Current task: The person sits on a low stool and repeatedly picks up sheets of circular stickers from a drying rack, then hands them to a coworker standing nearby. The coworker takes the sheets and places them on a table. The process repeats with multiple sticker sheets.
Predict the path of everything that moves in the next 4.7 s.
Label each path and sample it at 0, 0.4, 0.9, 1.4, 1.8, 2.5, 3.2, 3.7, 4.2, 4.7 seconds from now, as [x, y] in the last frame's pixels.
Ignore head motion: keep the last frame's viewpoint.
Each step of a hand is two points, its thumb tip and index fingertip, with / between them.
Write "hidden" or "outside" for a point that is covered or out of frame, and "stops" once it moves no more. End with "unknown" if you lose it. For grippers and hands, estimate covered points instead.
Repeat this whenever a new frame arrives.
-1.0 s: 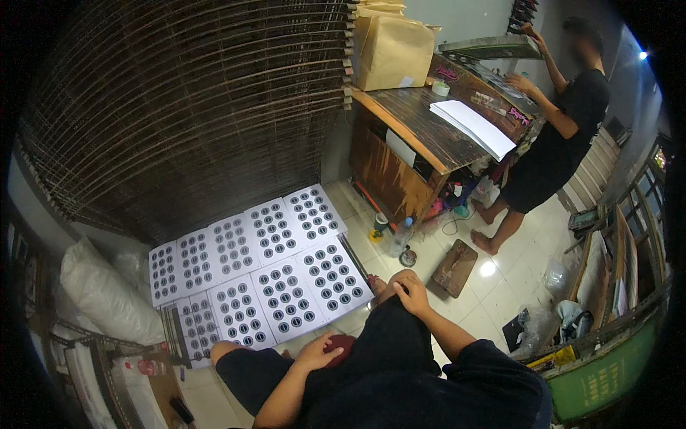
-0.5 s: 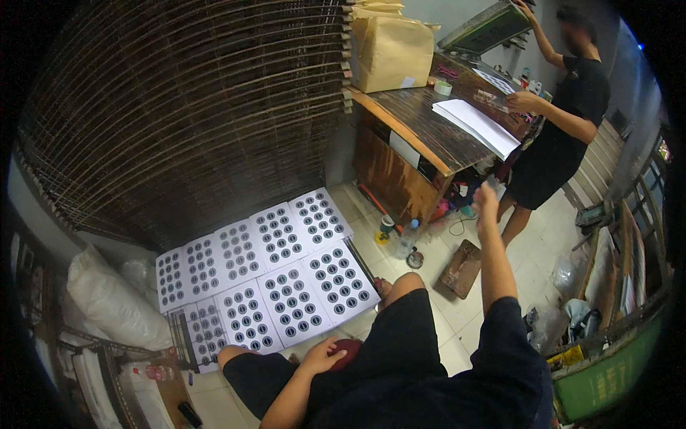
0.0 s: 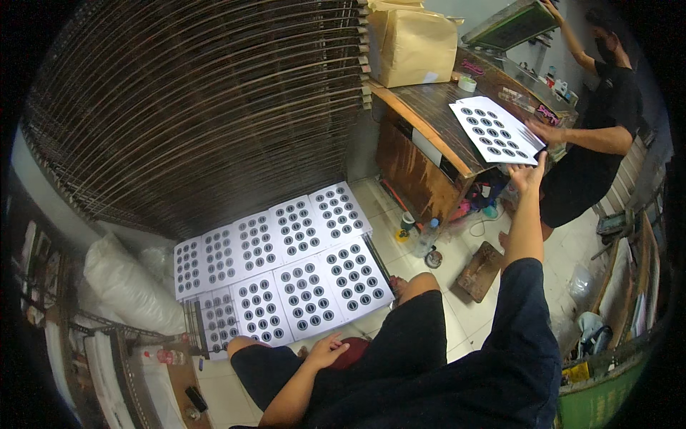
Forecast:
white sheet with black round stickers: [494, 131] [483, 132] [466, 161] [313, 229] [185, 301] [217, 325] [221, 324] [221, 323] [223, 325] [221, 319]
left hand: [348, 347]/[340, 333] [351, 346]/[342, 333] [354, 340]/[346, 322] [311, 302]/[301, 285] [201, 342]/[198, 337] [224, 354]/[222, 354] [231, 354]/[228, 353] [232, 355]/[229, 354] [231, 355]/[228, 355] [236, 361]/[229, 361]
right hand: [544, 150]/[522, 149] [500, 148]/[497, 146] [482, 193]/[480, 186] [345, 295]/[352, 281] [398, 291]/[398, 261] [425, 281]/[428, 268] [426, 280]/[430, 270] [426, 279]/[430, 269] [424, 279]/[427, 270] [421, 281]/[425, 272]

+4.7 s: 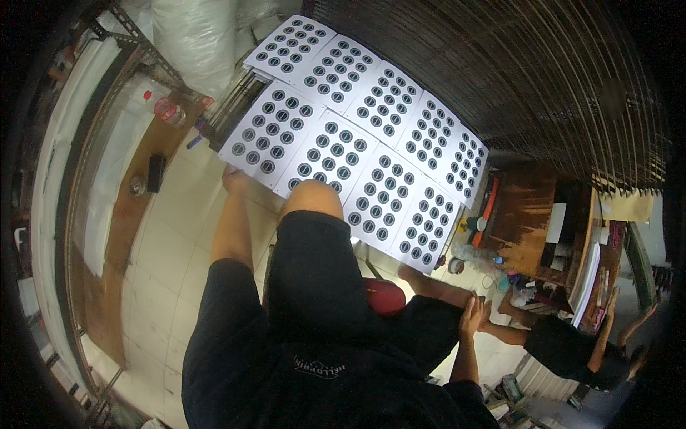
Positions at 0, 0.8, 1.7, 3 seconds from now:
white sheet with black round stickers: hidden [596, 285] [585, 291] [466, 164]
hinged wire drying shelf: [447, 56] [504, 66] [401, 153] [376, 146]
left hand: [239, 169]/[231, 162] [509, 21]/[482, 17] [371, 159]/[372, 157] [378, 224]/[363, 213]
right hand: [472, 299]/[475, 293] [567, 346]/[556, 329] [562, 327]/[570, 323] [459, 196]/[467, 196]

